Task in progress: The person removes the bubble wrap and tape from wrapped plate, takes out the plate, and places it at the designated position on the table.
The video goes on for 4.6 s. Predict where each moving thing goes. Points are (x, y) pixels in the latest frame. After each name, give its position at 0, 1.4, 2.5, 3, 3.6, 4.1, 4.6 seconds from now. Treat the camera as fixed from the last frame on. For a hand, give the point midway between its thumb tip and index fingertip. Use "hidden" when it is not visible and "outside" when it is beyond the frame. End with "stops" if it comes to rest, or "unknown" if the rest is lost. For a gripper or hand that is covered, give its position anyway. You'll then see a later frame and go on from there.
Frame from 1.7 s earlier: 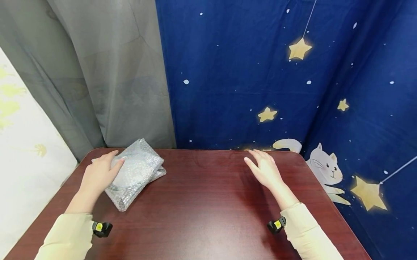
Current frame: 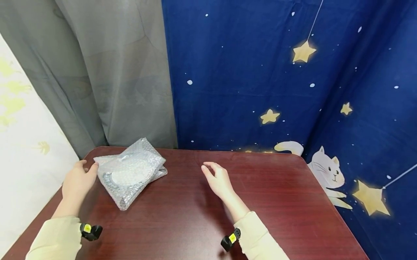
left hand: (83, 162) (85, 169) (93, 170) (93, 169) (96, 169) (99, 170) (105, 174)
right hand: (199, 165) (171, 161) (155, 170) (150, 173) stops

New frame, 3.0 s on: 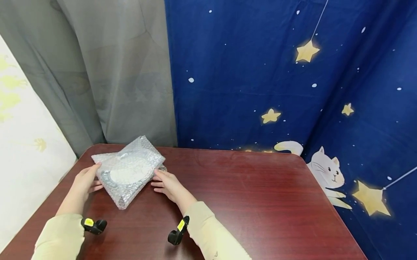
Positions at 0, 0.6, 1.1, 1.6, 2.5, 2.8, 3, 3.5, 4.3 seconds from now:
white plate with green lettered rim: (129, 170) (129, 169) (130, 169) (132, 170) (136, 171) (139, 171) (142, 171) (151, 171) (168, 171)
clear bubble wrap sheet: (130, 171) (130, 172) (130, 171) (134, 172) (137, 173) (141, 173) (144, 174) (152, 173) (168, 174)
left hand: (91, 167) (94, 167) (97, 168) (103, 172) (104, 173) (105, 171) (108, 172) (115, 171) (135, 167)
right hand: (150, 172) (149, 170) (148, 171) (150, 172) (154, 174) (158, 173) (161, 174) (167, 174) (185, 175)

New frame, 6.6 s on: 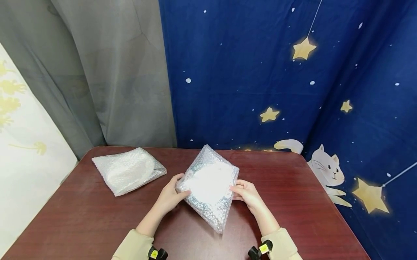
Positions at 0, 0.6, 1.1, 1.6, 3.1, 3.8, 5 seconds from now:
right hand: (226, 187) (226, 186) (228, 187) (231, 184) (221, 189) (219, 191) (218, 195)

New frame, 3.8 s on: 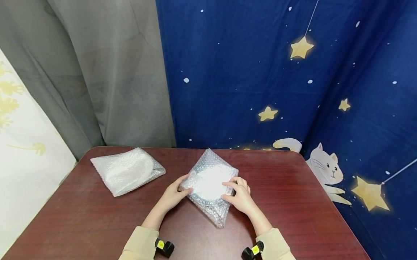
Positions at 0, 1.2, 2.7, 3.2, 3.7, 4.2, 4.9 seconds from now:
left hand: (187, 183) (187, 183) (188, 185) (187, 184) (185, 183) (181, 180) (168, 177)
right hand: (218, 191) (217, 194) (213, 196) (211, 200) (214, 196) (222, 184) (239, 172)

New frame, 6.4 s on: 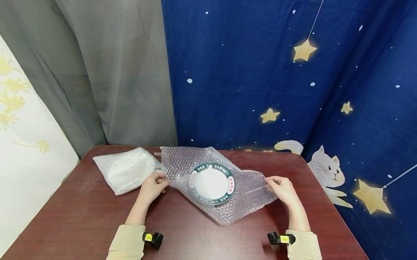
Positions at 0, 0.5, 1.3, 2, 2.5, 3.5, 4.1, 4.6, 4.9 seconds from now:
left hand: (162, 179) (164, 180) (164, 182) (162, 190) (163, 190) (163, 192) (166, 194) stops
right hand: (264, 181) (260, 187) (257, 195) (257, 197) (257, 197) (246, 193) (233, 190) (228, 190) (228, 189)

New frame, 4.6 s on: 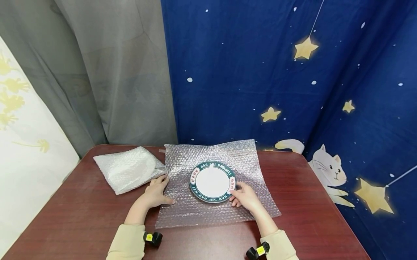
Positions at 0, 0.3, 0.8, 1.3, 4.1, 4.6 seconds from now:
white plate with green lettered rim: (212, 182) (212, 182) (213, 182) (213, 182) (248, 166) (258, 164)
right hand: (228, 188) (228, 188) (229, 188) (229, 188) (261, 177) (271, 176)

